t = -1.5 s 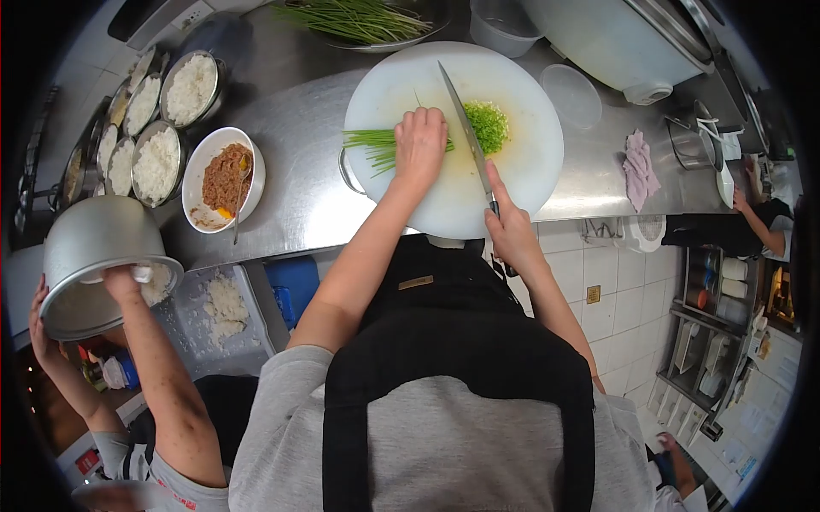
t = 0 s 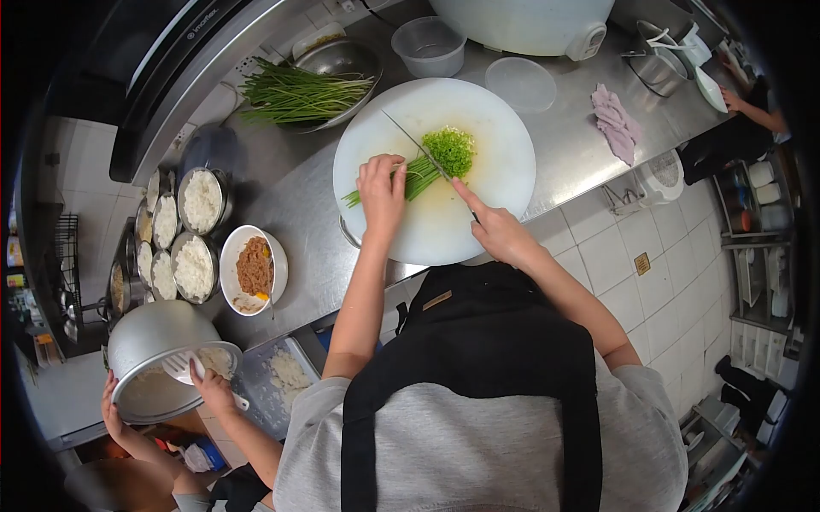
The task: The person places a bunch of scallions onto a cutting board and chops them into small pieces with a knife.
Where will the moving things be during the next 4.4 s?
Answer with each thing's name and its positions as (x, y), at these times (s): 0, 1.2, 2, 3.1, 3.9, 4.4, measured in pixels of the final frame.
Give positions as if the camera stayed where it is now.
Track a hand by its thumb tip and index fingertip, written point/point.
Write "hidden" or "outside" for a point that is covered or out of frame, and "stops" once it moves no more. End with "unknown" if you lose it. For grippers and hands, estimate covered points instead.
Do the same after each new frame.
bunch of scallions: (400, 182) (392, 181) (394, 186) (387, 184) (381, 190) (380, 191)
left hand: (406, 166)/(403, 160) (428, 183)/(406, 156) (411, 144)/(405, 145) (418, 181)/(409, 155) (413, 161)/(410, 160) (415, 162)/(411, 157)

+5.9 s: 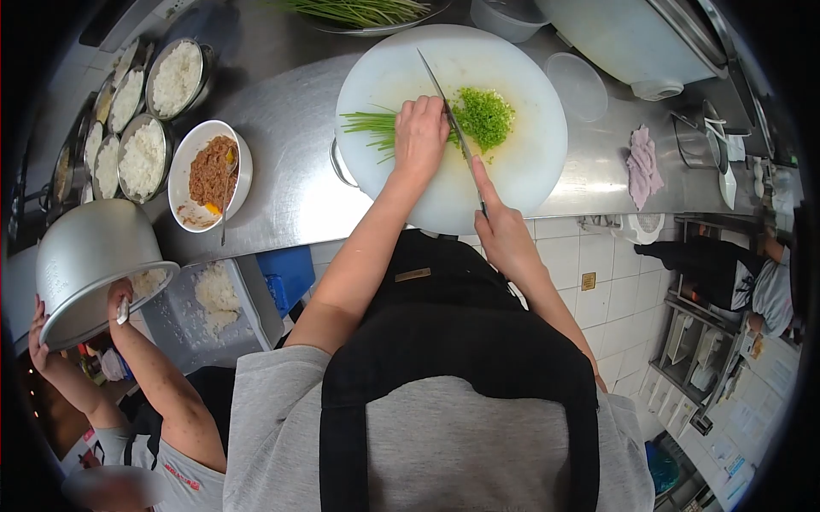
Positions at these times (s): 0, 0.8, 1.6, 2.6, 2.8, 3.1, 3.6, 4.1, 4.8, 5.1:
left hand: (441, 113)/(440, 107) (441, 109)/(440, 107) (439, 116)/(438, 109) (436, 117)/(433, 111) (436, 116)/(433, 110) (437, 124)/(431, 105) (438, 138)/(430, 108) (429, 123)/(429, 114) (431, 120)/(430, 114) (443, 142)/(429, 110)
right hand: (481, 209)/(479, 151) (483, 190)/(489, 132) (474, 197)/(473, 140) (477, 210)/(473, 151) (469, 189)/(465, 133) (485, 195)/(485, 135) (474, 211)/(475, 153) (470, 215)/(471, 156) (465, 187)/(463, 129) (483, 199)/(486, 140)

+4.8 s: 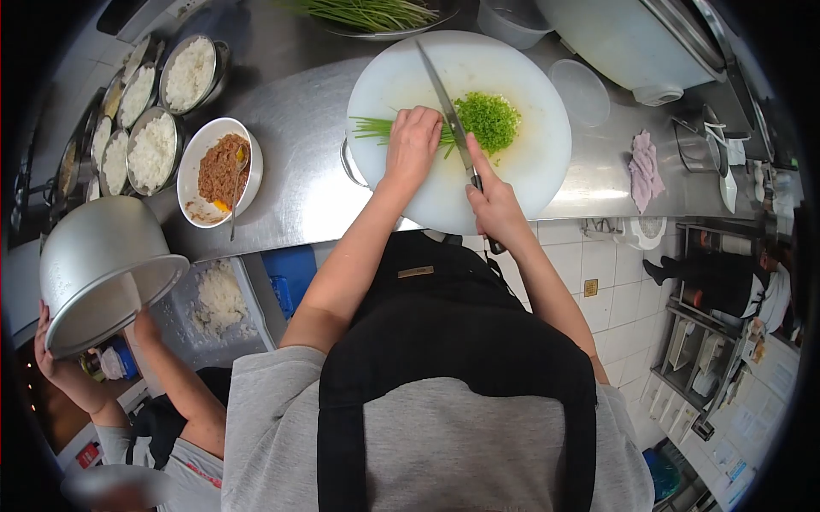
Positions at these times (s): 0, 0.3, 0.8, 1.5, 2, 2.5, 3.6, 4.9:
kitchen knife with black handle: (461, 138) (478, 139) (465, 150) (456, 142) (452, 141) (447, 135) (463, 146) (442, 133)
left hand: (440, 123)/(439, 116) (452, 144)/(439, 113) (435, 142)/(436, 114) (434, 129)/(432, 121) (434, 129)/(436, 122) (433, 130)/(434, 123) (431, 142)/(429, 117) (428, 134)/(426, 127)
right hand: (473, 188)/(471, 131) (490, 200)/(493, 142) (482, 205)/(481, 151) (477, 215)/(477, 158) (476, 209)/(470, 152) (469, 200)/(464, 144) (478, 213)/(478, 156) (468, 200)/(460, 144)

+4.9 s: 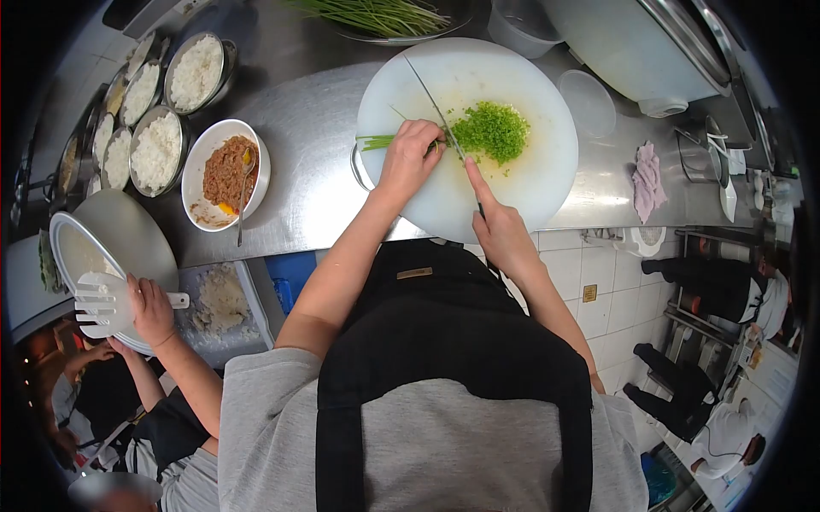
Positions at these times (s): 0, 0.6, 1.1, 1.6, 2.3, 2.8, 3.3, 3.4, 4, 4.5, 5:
kitchen knife with black handle: (455, 143) (487, 154) (488, 156) (488, 155) (488, 155) (488, 154) (484, 145) (482, 148) (478, 144) (475, 144) (490, 143)
bunch of scallions: (402, 143) (425, 134) (439, 136) (442, 135) (443, 135) (436, 131) (427, 135) (426, 134) (425, 136) (423, 136) (431, 137)
left hand: (439, 143)/(437, 136) (465, 137)/(462, 125) (443, 117)/(444, 114) (435, 124)/(434, 121) (437, 116)/(439, 114) (457, 130)/(454, 106) (456, 128)/(455, 122) (457, 129)/(456, 123) (457, 132)/(459, 126) (458, 132)/(460, 126) (460, 138)/(461, 122)
right hand: (478, 211)/(473, 155) (499, 217)/(500, 160) (495, 217)/(500, 158) (497, 216)/(502, 159) (496, 216)/(501, 158) (494, 215)/(500, 157) (498, 216)/(503, 158) (497, 217)/(500, 160) (496, 223)/(499, 166) (497, 216)/(495, 159) (501, 209)/(508, 150)

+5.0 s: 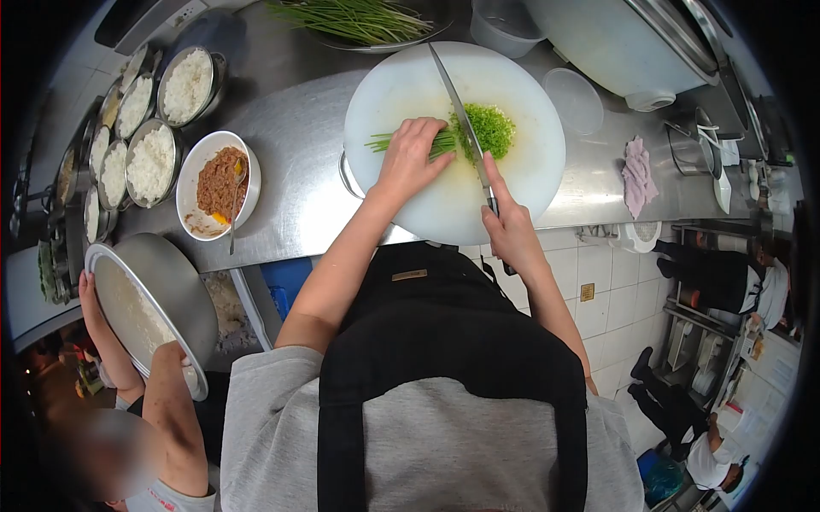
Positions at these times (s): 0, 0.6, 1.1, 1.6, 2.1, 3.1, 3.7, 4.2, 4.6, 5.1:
kitchen knife with black handle: (473, 145) (462, 152) (454, 140) (452, 139) (467, 146) (449, 146) (448, 140) (446, 146) (468, 153) (470, 154)
right hand: (485, 210)/(490, 151) (480, 224)/(480, 166) (472, 208)/(471, 153) (474, 208)/(471, 152) (480, 201)/(481, 147) (474, 219)/(471, 161) (471, 202)/(463, 148) (470, 212)/(468, 154) (478, 210)/(480, 152) (481, 218)/(487, 160)

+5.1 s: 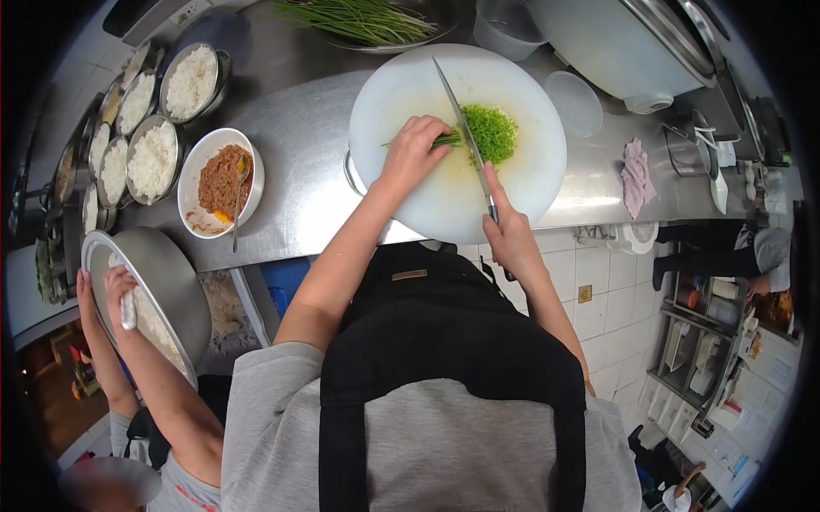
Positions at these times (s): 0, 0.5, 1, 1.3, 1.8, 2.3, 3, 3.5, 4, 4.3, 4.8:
kitchen knife with black handle: (475, 154) (470, 147) (467, 146) (463, 142) (458, 136) (460, 146) (475, 153) (460, 150) (455, 140) (457, 146) (452, 138)
right hand: (486, 217)/(492, 159) (489, 220)/(489, 164) (489, 218)/(491, 161) (482, 212)/(483, 156) (481, 199)/(476, 143) (483, 208)/(479, 150) (485, 210)/(492, 154) (477, 213)/(477, 164) (477, 203)/(470, 153) (473, 201)/(469, 149) (468, 193)/(466, 139)

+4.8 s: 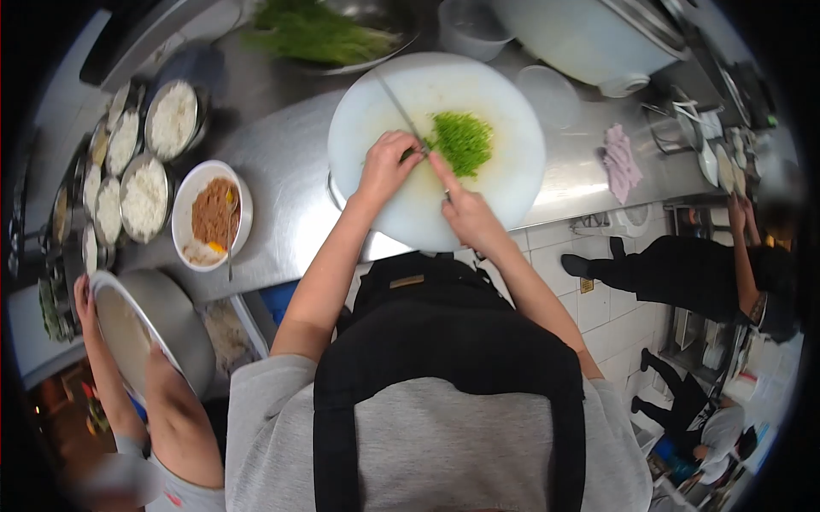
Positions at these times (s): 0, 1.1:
kitchen knife with black handle: (425, 148) (450, 158)
right hand: (447, 201)/(439, 148) (472, 217)/(466, 164)

